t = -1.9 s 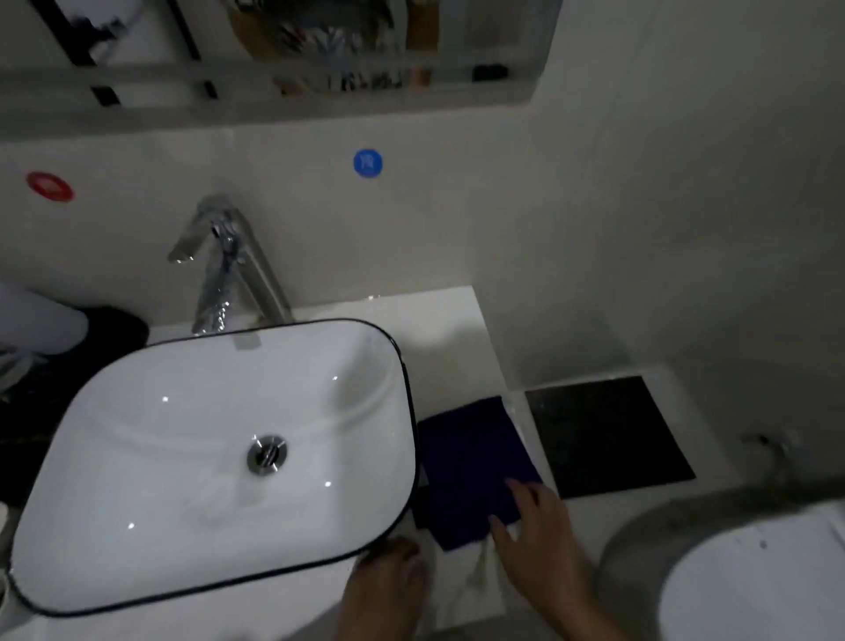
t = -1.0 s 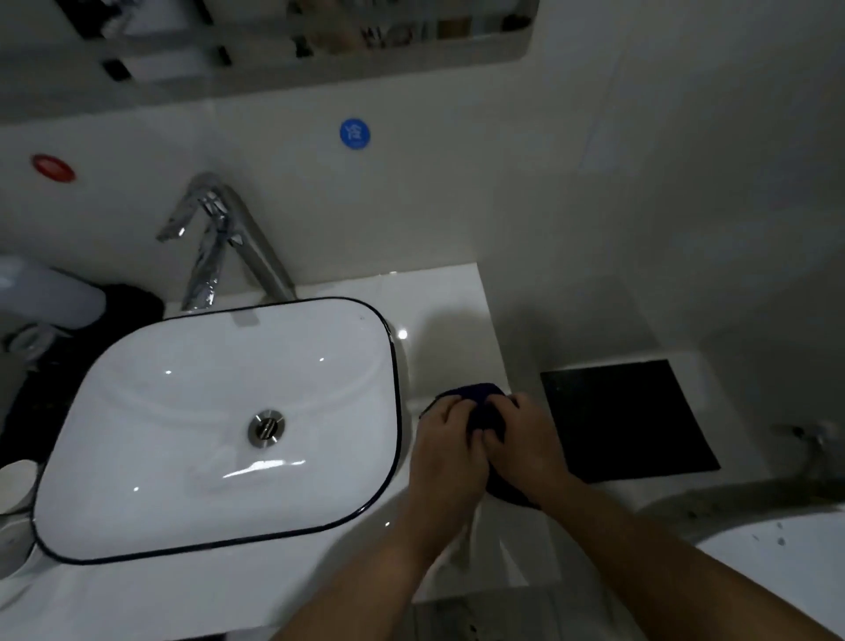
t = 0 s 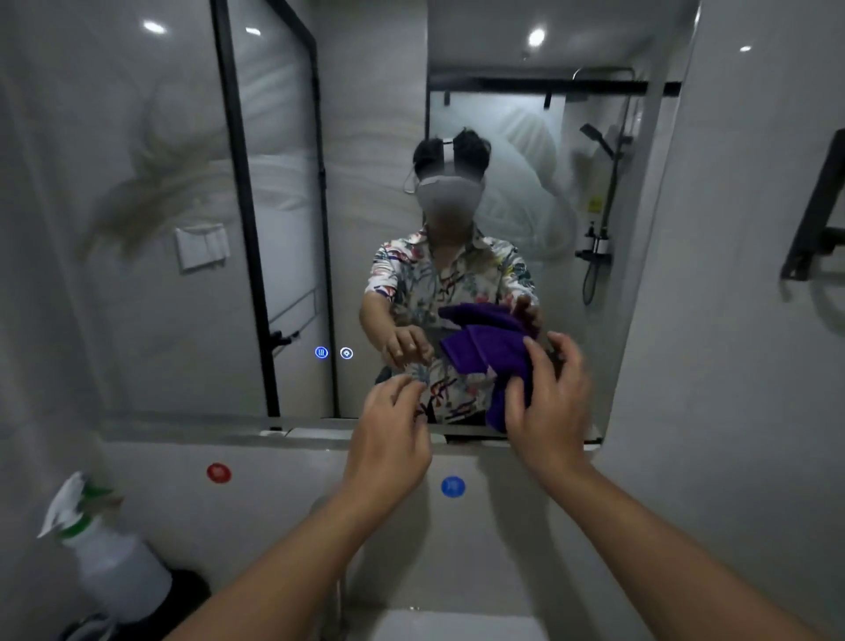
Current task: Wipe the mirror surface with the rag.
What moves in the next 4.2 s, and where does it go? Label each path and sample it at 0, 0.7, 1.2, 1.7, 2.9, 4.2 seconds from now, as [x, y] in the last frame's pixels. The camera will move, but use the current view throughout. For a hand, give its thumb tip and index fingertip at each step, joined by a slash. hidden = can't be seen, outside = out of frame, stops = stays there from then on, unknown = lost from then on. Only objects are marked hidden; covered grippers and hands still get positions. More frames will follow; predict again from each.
purple rag: [499, 363] [538, 175] [592, 66] [492, 213] [324, 141] [115, 220]
left hand: [416, 420]/[416, 388] [421, 347]/[421, 307] [447, 287]/[455, 235] [407, 239]/[417, 198] [239, 281]/[245, 256] [78, 343]/[75, 332]
right hand: [523, 374]/[533, 340] [483, 188]/[527, 124] [550, 87]/[562, 13] [493, 247]/[449, 219] [323, 178]/[277, 138] [81, 256]/[60, 205]

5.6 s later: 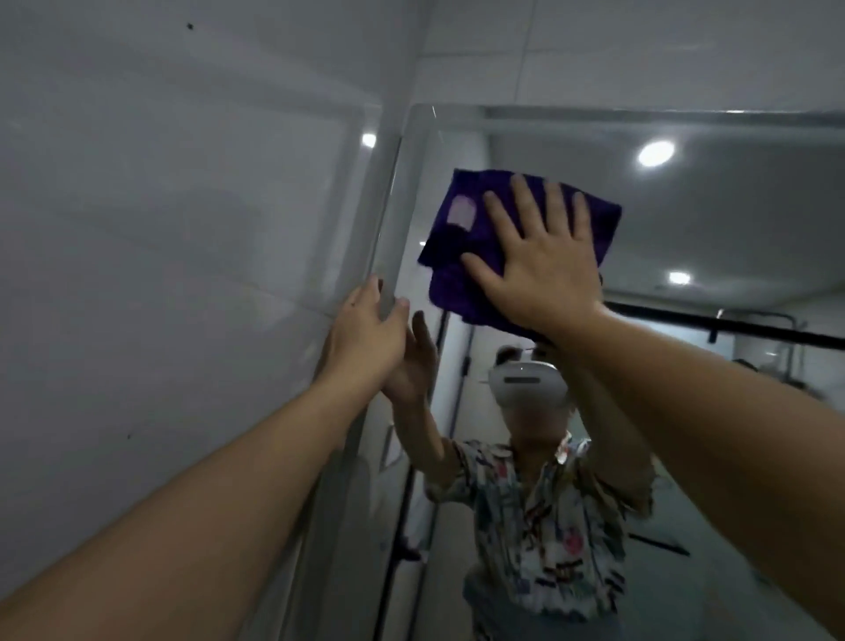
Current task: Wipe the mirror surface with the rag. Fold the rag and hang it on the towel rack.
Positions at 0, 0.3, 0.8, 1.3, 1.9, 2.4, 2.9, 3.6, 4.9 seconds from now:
purple rag: [515, 248] [429, 397] [458, 314] [567, 212] [724, 260] outside outside outside hidden
left hand: [404, 297]/[388, 282] [391, 293]/[382, 289] [387, 241]/[392, 260] [419, 242]/[401, 247] [609, 311]/[600, 250] [661, 307]/[646, 245] outside outside unknown
right hand: [466, 257]/[492, 199] [405, 423]/[388, 357] [418, 329]/[423, 262] [512, 213]/[555, 161] [669, 267]/[702, 201] [813, 219]/outside outside outside unknown

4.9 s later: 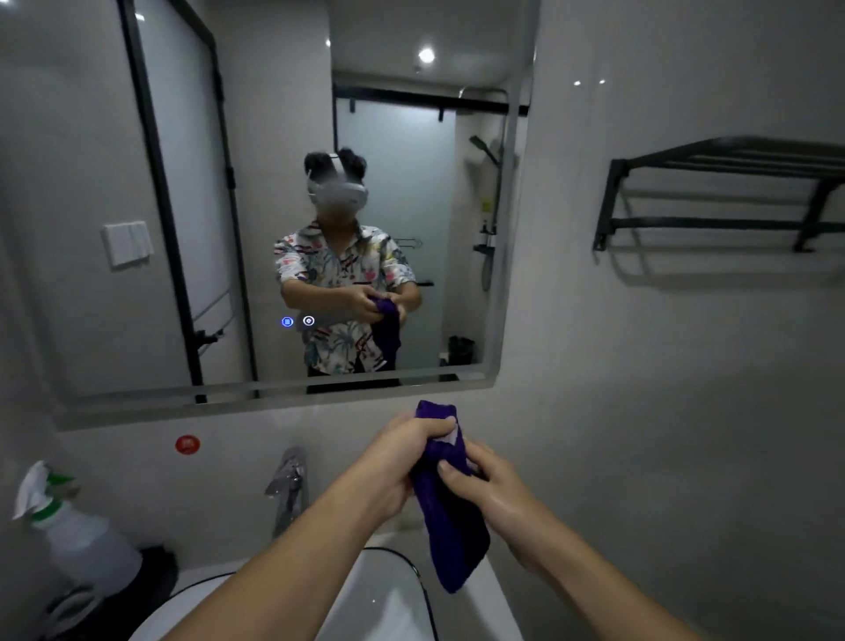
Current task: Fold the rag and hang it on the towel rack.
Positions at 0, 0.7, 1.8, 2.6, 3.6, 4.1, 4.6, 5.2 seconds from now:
purple rag: [446, 500] [578, 477] [611, 364] [542, 389] [549, 385] [547, 425] [557, 421] [520, 429]
left hand: [454, 429]/[455, 429] [564, 389]/[575, 398] [590, 308]/[601, 314] [527, 313]/[515, 332] [562, 377]/[529, 350] [557, 310]/[567, 303] [547, 337]/[533, 303] [531, 324]/[520, 295]
right hand: [436, 461]/[427, 434] [596, 404]/[587, 405] [620, 324]/[618, 332] [591, 332]/[588, 339] [567, 328]/[579, 306] [559, 359]/[548, 304] [552, 367]/[560, 344] [557, 398]/[562, 367]

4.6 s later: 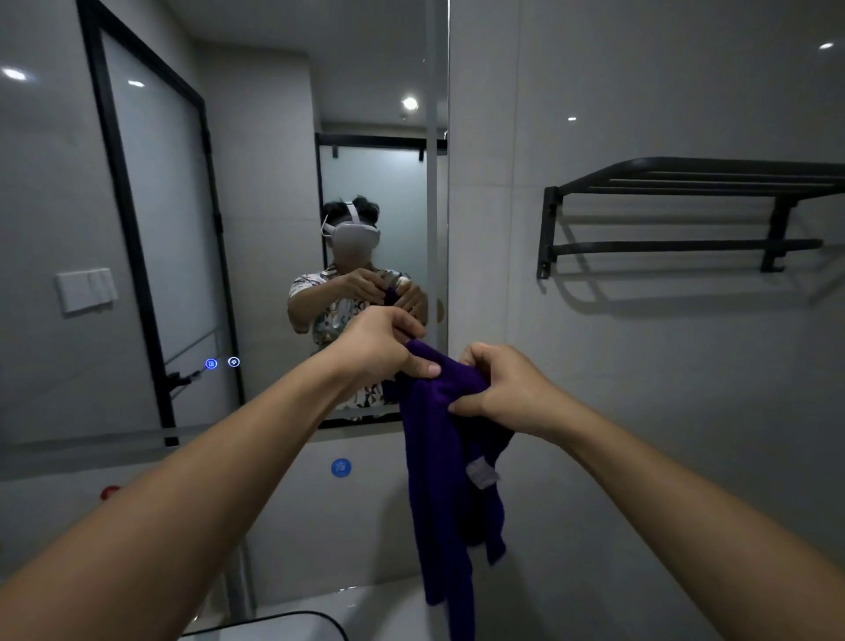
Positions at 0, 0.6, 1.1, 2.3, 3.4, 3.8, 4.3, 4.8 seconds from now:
purple rag: [449, 469] [415, 478] [459, 442] [478, 482] [515, 483] [565, 461] [636, 396] [645, 320]
left hand: [437, 374]/[429, 337] [425, 360]/[417, 329] [422, 355]/[422, 331] [476, 369]/[480, 376] [510, 385]/[534, 383] [576, 416]/[552, 340] [575, 318]/[577, 327] [610, 229]/[598, 236]
right hand: [445, 407]/[454, 382] [462, 441]/[471, 406] [494, 369]/[491, 338] [484, 378]/[480, 345] [518, 378]/[523, 364] [563, 335]/[574, 343] [656, 294]/[658, 299] [677, 220]/[674, 227]

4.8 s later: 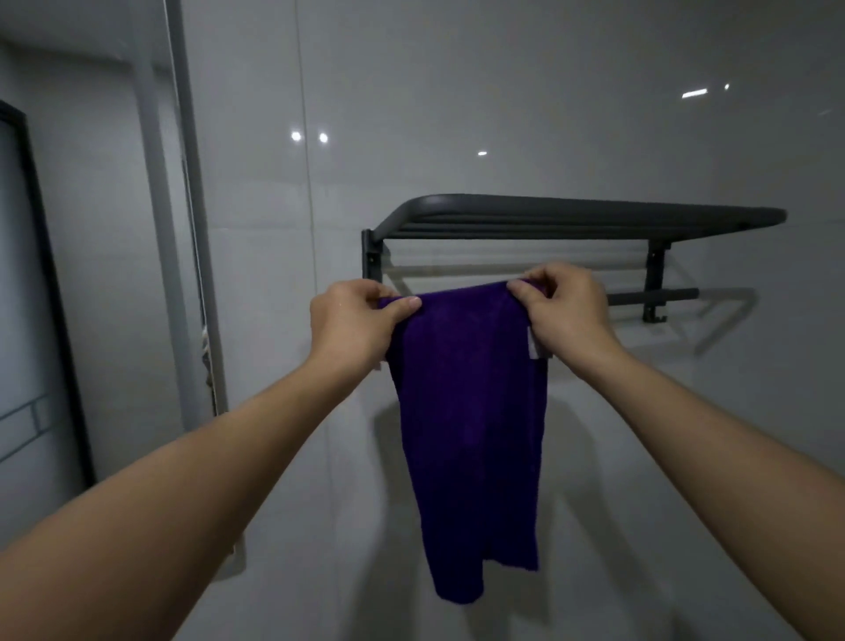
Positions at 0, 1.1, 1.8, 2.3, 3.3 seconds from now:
purple rag: [473, 430] [479, 390] [481, 407] [456, 387] [440, 355]
left hand: [418, 295]/[405, 304] [437, 323]/[438, 318] [404, 335]/[417, 323] [430, 356]/[434, 354] [366, 451]/[369, 451]
right hand: [513, 278]/[512, 286] [476, 291]/[487, 286] [452, 275]/[467, 270] [426, 285]/[434, 298] [404, 395]/[420, 343]

